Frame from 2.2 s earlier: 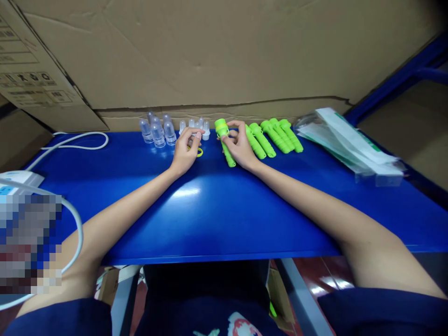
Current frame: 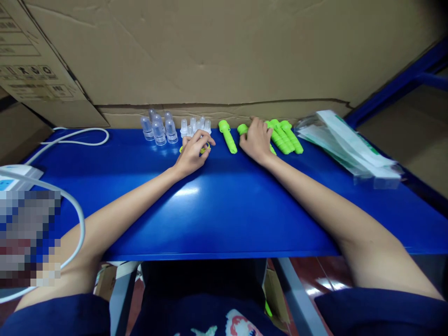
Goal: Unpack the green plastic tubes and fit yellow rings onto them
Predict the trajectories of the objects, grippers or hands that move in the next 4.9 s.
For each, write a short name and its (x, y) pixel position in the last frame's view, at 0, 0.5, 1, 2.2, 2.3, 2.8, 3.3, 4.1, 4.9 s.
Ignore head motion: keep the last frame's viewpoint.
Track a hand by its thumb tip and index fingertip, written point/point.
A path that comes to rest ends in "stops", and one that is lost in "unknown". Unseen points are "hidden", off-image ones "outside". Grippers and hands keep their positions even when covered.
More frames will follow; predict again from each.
green plastic tube: (243, 131) (243, 132) (244, 128) (232, 130) (224, 135) (217, 147) (220, 153) (220, 155) (221, 157)
yellow ring: (205, 149) (203, 149) hidden (199, 138) (200, 138) (205, 133) (205, 134) (204, 132) (206, 135)
left hand: (205, 150)/(213, 147) (203, 152)/(209, 146) (198, 148)/(205, 143) (196, 130)/(196, 136) (195, 130)/(195, 135) (205, 137)/(202, 138) (207, 139)/(202, 134) (200, 132)/(200, 134) (209, 139)/(206, 138)
right hand: (243, 135)/(247, 120) (244, 137)/(245, 126) (245, 135)/(242, 122) (227, 133)/(222, 116) (220, 139)/(213, 124) (212, 150)/(205, 134) (206, 150)/(207, 130) (203, 153)/(209, 132) (205, 151)/(207, 125)

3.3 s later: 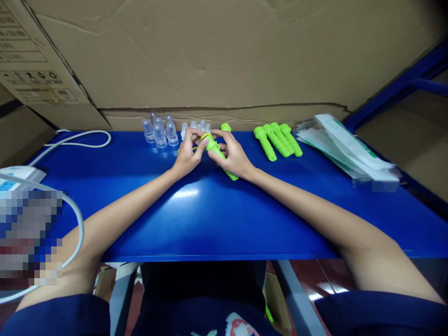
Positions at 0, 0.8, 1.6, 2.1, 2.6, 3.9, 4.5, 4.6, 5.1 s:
green plastic tube: (220, 156) (220, 157) (221, 159) (222, 161) (221, 160) (220, 165) stops
left hand: (207, 141)/(203, 136) (200, 135)/(201, 137) (210, 142)/(207, 140) (212, 144)/(208, 139) (211, 144)/(212, 128) (211, 142)/(214, 140) (210, 141)/(210, 141) stops
right hand: (206, 152)/(208, 133) (204, 155)/(210, 135) (206, 153)/(208, 128) (206, 152)/(205, 132) (208, 151)/(209, 130) (205, 148)/(207, 139) (207, 149)/(204, 140) (207, 149)/(205, 140) (208, 149)/(208, 142)

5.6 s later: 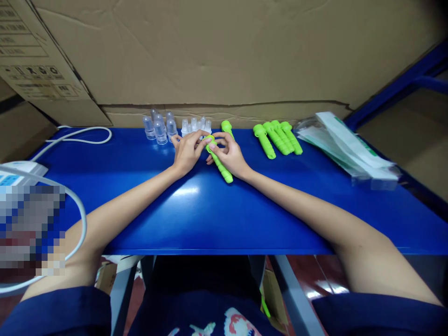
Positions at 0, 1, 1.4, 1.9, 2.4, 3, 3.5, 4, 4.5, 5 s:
left hand: (213, 136)/(210, 138) (210, 137)/(208, 136) (209, 137)/(210, 133) (211, 139)/(214, 137) (209, 139)/(211, 136) (209, 142)/(211, 136) (208, 142)/(211, 139) (210, 145)/(215, 144) (207, 146)/(217, 137) (206, 144)/(214, 131)

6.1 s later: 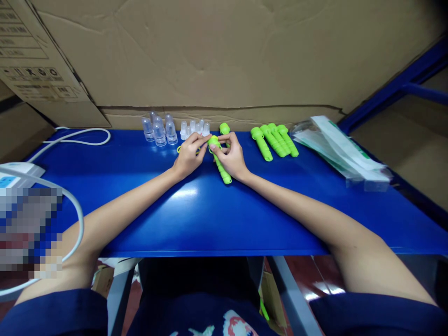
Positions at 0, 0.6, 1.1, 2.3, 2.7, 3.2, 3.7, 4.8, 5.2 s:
left hand: (205, 144)/(213, 136) (205, 145)/(214, 140) (203, 145)/(214, 144) (203, 146)/(211, 144) (202, 144)/(209, 137) (209, 142)/(206, 141) (206, 144)/(205, 143) (206, 145)/(205, 146) (206, 147)/(206, 148)

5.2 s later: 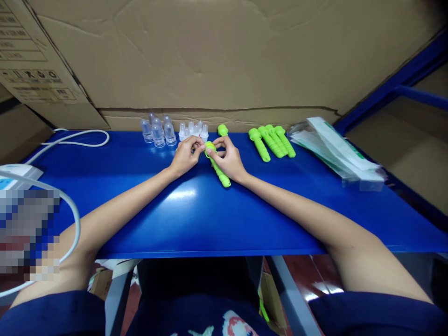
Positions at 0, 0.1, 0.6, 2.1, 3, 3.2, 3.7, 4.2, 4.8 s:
green plastic tube: (218, 166) (218, 166) (217, 163) (217, 166) (217, 159) (218, 160) (219, 162) (219, 161) (214, 153)
yellow ring: (209, 146) (210, 146) (210, 142) (209, 146) (212, 139) (212, 140) (213, 142) (212, 141) (207, 136)
left hand: (204, 148)/(204, 149) (204, 148)/(204, 149) (207, 145)/(206, 144) (208, 149)/(208, 144) (206, 146)/(205, 141) (206, 147)/(206, 143) (207, 148)/(210, 142) (207, 147)/(210, 142) (207, 142)/(201, 134)
right hand: (204, 148)/(214, 145) (204, 148)/(214, 144) (208, 144)/(214, 142) (205, 157)/(212, 143) (209, 146)/(218, 139) (210, 147)/(218, 139) (211, 148)/(219, 141) (209, 147)/(217, 140) (203, 152)/(209, 138)

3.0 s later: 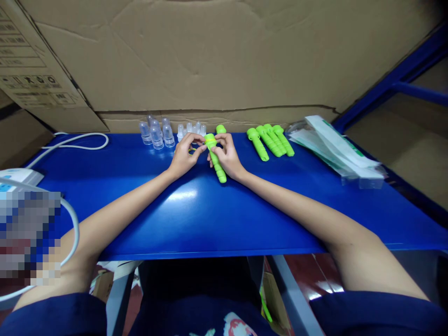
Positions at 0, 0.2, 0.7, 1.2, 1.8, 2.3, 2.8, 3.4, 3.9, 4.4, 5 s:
green plastic tube: (216, 160) (217, 160) (218, 162) (217, 161) (213, 154) (215, 156) (215, 156) (216, 156) (218, 152) (243, 131) (237, 142)
yellow ring: (210, 140) (210, 141) (211, 142) (210, 142) (206, 137) (207, 140) (208, 139) (209, 139) (212, 135) (240, 114) (232, 133)
right hand: (208, 147)/(216, 139) (209, 147)/(216, 140) (209, 149)/(217, 141) (207, 148)/(215, 140) (201, 153)/(207, 139) (202, 148)/(205, 147) (201, 150)/(205, 145) (203, 150)/(207, 144) (206, 146)/(213, 137) (234, 121)/(238, 120) (235, 136)/(241, 123)

